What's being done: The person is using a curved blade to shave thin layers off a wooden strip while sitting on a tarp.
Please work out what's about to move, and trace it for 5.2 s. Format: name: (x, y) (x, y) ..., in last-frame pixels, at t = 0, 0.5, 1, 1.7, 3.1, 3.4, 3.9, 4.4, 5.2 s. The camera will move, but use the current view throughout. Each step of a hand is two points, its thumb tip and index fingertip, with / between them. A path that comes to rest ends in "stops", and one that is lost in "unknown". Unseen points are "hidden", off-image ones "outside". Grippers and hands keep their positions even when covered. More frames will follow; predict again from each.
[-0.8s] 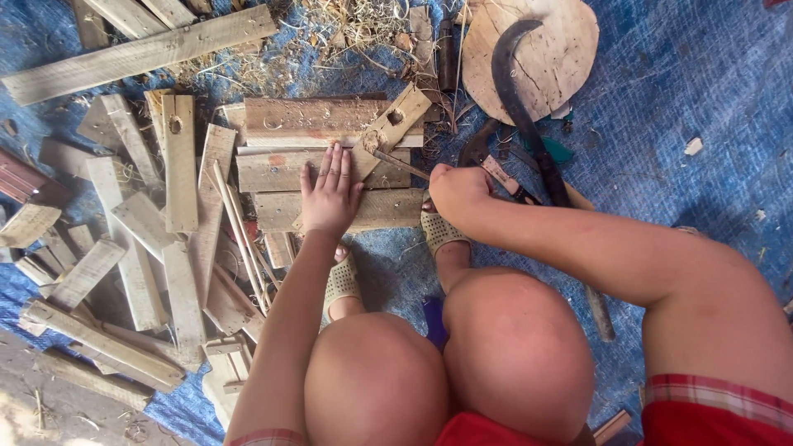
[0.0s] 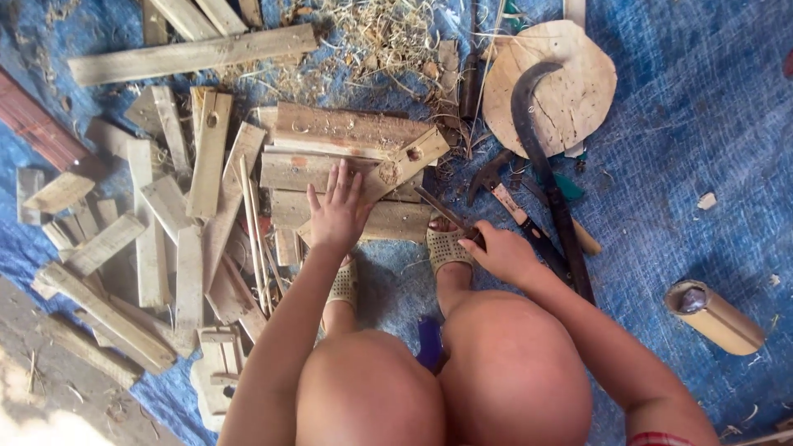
wooden strip with two holes: (373, 185) (368, 188) (370, 171) (332, 109) (370, 157) stops
chisel with dark wooden handle: (452, 217) (459, 210) (462, 208) (467, 208) (421, 195) (481, 169) (440, 191) (456, 209) (483, 162)
left hand: (372, 207)/(360, 176) (330, 239)/(305, 213) (332, 240)/(315, 234) (314, 198)/(304, 173) (357, 216)/(349, 188) (358, 219)/(351, 188) (353, 221)/(351, 189) (356, 222)/(351, 188) (343, 228)/(350, 196)
right hand: (467, 242)/(479, 229) (482, 255)/(480, 210) (476, 255)/(478, 214) (473, 249)/(484, 221) (450, 220)/(441, 186) (497, 212)/(502, 179) (462, 223)/(458, 189) (473, 228)/(465, 196) (486, 204)/(504, 171)

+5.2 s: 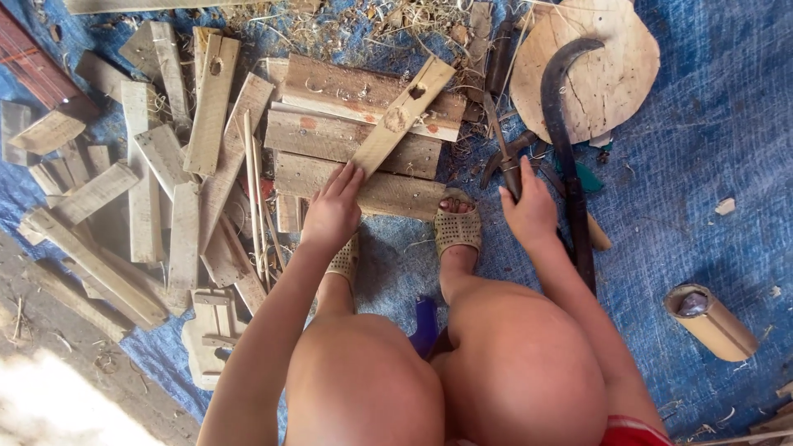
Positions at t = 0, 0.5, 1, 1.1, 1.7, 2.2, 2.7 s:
wooden strip with two holes: (390, 131) (383, 138) (376, 150) (376, 149) (378, 146) (378, 151) (373, 156)
chisel with dark wooden handle: (503, 149) (486, 168) (500, 174) stops
long-handled curved black blade: (572, 186) (572, 186) (581, 193) (580, 189) (567, 183) (454, 200) (458, 182)
left hand: (352, 203)/(362, 170) (358, 218)/(357, 185) (348, 205)/(364, 230) (347, 206)/(361, 233) (350, 208)/(364, 213) (352, 203)/(362, 235) (344, 210)/(354, 240)
right hand: (502, 193)/(524, 160) (492, 188)/(513, 167) (561, 192)/(588, 182) (562, 187)/(586, 182) (553, 183)/(563, 187) (445, 207)/(454, 198) (457, 189)/(475, 182)

